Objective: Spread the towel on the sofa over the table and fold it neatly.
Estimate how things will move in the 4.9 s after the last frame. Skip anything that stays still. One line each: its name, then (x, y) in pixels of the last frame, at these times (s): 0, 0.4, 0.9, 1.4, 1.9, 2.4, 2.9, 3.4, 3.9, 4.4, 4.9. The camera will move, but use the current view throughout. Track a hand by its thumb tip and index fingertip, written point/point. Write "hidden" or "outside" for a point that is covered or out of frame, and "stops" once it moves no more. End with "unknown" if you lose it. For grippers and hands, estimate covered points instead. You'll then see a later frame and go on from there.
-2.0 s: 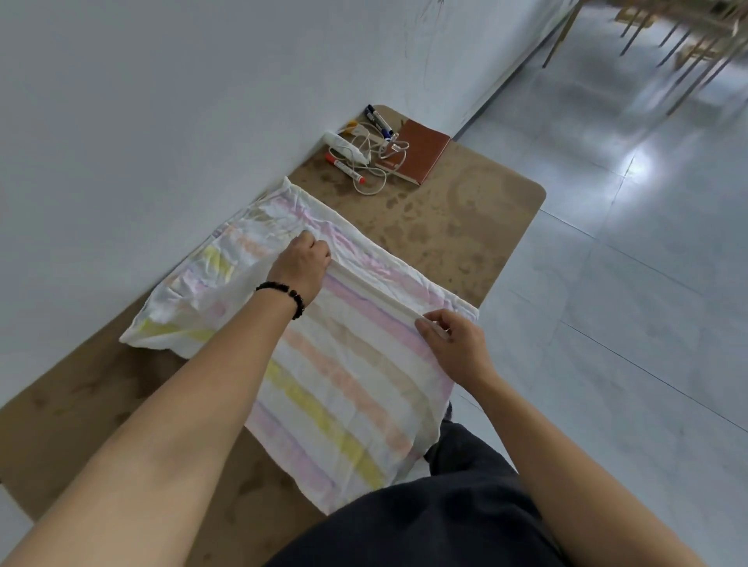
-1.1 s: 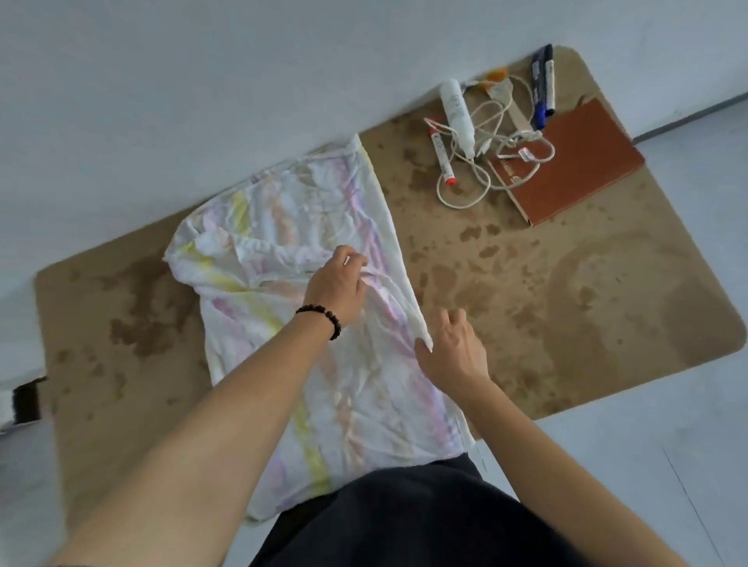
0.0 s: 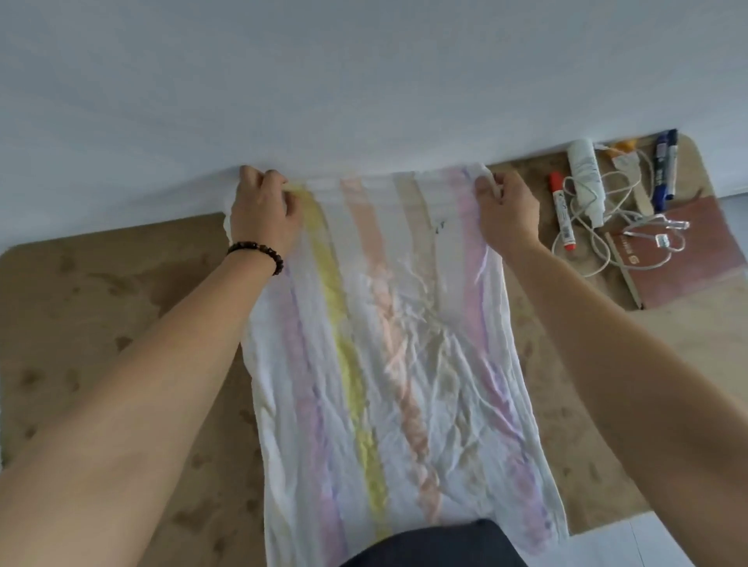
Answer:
white towel with pastel stripes: (388, 357) (393, 349) (389, 350) (392, 357) (392, 357) (392, 357) (392, 357) (404, 462) (432, 536) outside (413, 432)
left hand: (285, 194)/(279, 189) (312, 207)/(297, 187) (305, 235)/(290, 220) (308, 364)/(277, 333) (313, 365)/(277, 333) (368, 546)/(339, 504) outside outside outside outside (303, 518)/(308, 518)
right hand: (485, 176)/(485, 186) (476, 178)/(488, 184) (466, 204)/(488, 193) (443, 325)/(456, 283) (453, 328)/(469, 287) (465, 506)/(492, 458) (498, 554)/(574, 542) (481, 553)/(486, 533) outside outside (555, 459)/(540, 468)

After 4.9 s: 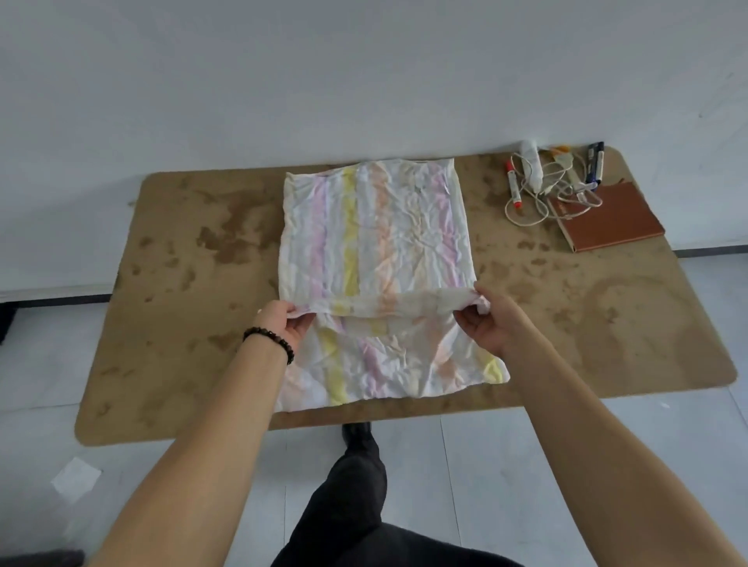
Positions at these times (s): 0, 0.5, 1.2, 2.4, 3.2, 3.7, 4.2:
white towel with pastel stripes: (381, 286) (372, 275) (377, 259) (373, 265) (380, 353) (377, 321) (374, 294)
left hand: (298, 305)/(301, 300) (297, 303)/(295, 290) (294, 254)/(295, 255) (300, 387)/(321, 346) (271, 463)/(288, 448) (277, 297)/(273, 292) (297, 236)/(273, 225)
right hand: (470, 285)/(462, 295) (449, 296)/(454, 278) (470, 246)/(472, 250) (469, 357)/(447, 314) (506, 458)/(499, 452) (486, 293)/(486, 298) (441, 242)/(456, 225)

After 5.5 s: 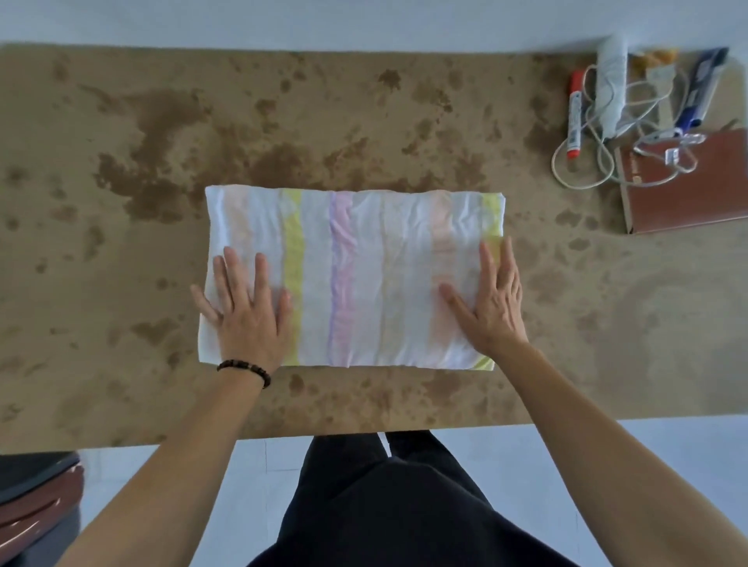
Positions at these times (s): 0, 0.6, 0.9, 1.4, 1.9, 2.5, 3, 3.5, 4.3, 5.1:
white towel with pastel stripes: (353, 278) (352, 277) (357, 292) (287, 294) (268, 286) (276, 295) (170, 522) outside outside outside
left hand: (285, 292)/(258, 255) (458, 359)/(466, 340) (456, 353)/(465, 355) (249, 369)/(247, 364) (176, 347)/(185, 349) (229, 263)/(224, 271) outside outside outside outside
right hand: (446, 284)/(486, 239) (475, 237)/(479, 246) (489, 227)/(482, 232) (277, 198)/(305, 163) (210, 210)/(221, 192) (294, 279)/(343, 253) (169, 538)/(169, 415) outside outside outside

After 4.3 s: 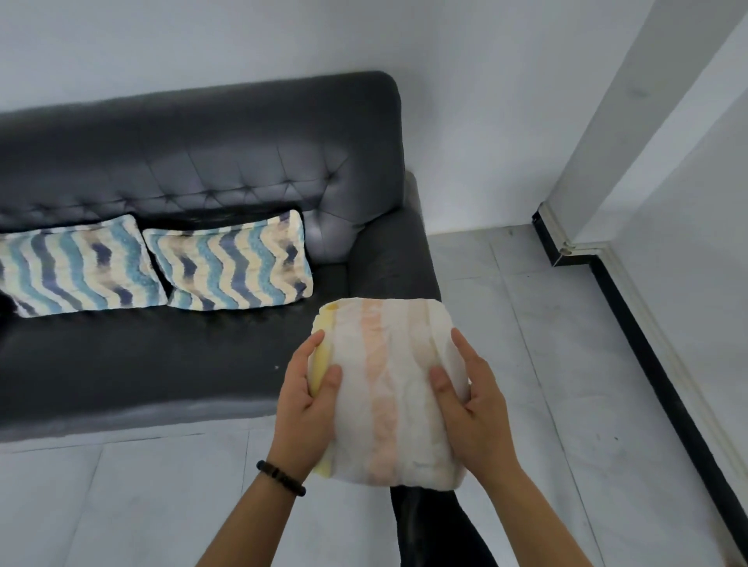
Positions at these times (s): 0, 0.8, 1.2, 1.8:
white towel with pastel stripes: (387, 392) (397, 234) stops
left hand: (335, 365)/(323, 330) (372, 223)/(365, 211) (379, 231)/(364, 224) (390, 256)/(382, 246)
right hand: (435, 367)/(456, 328) (419, 211)/(424, 200) (419, 226)/(428, 217) (413, 258)/(424, 247)

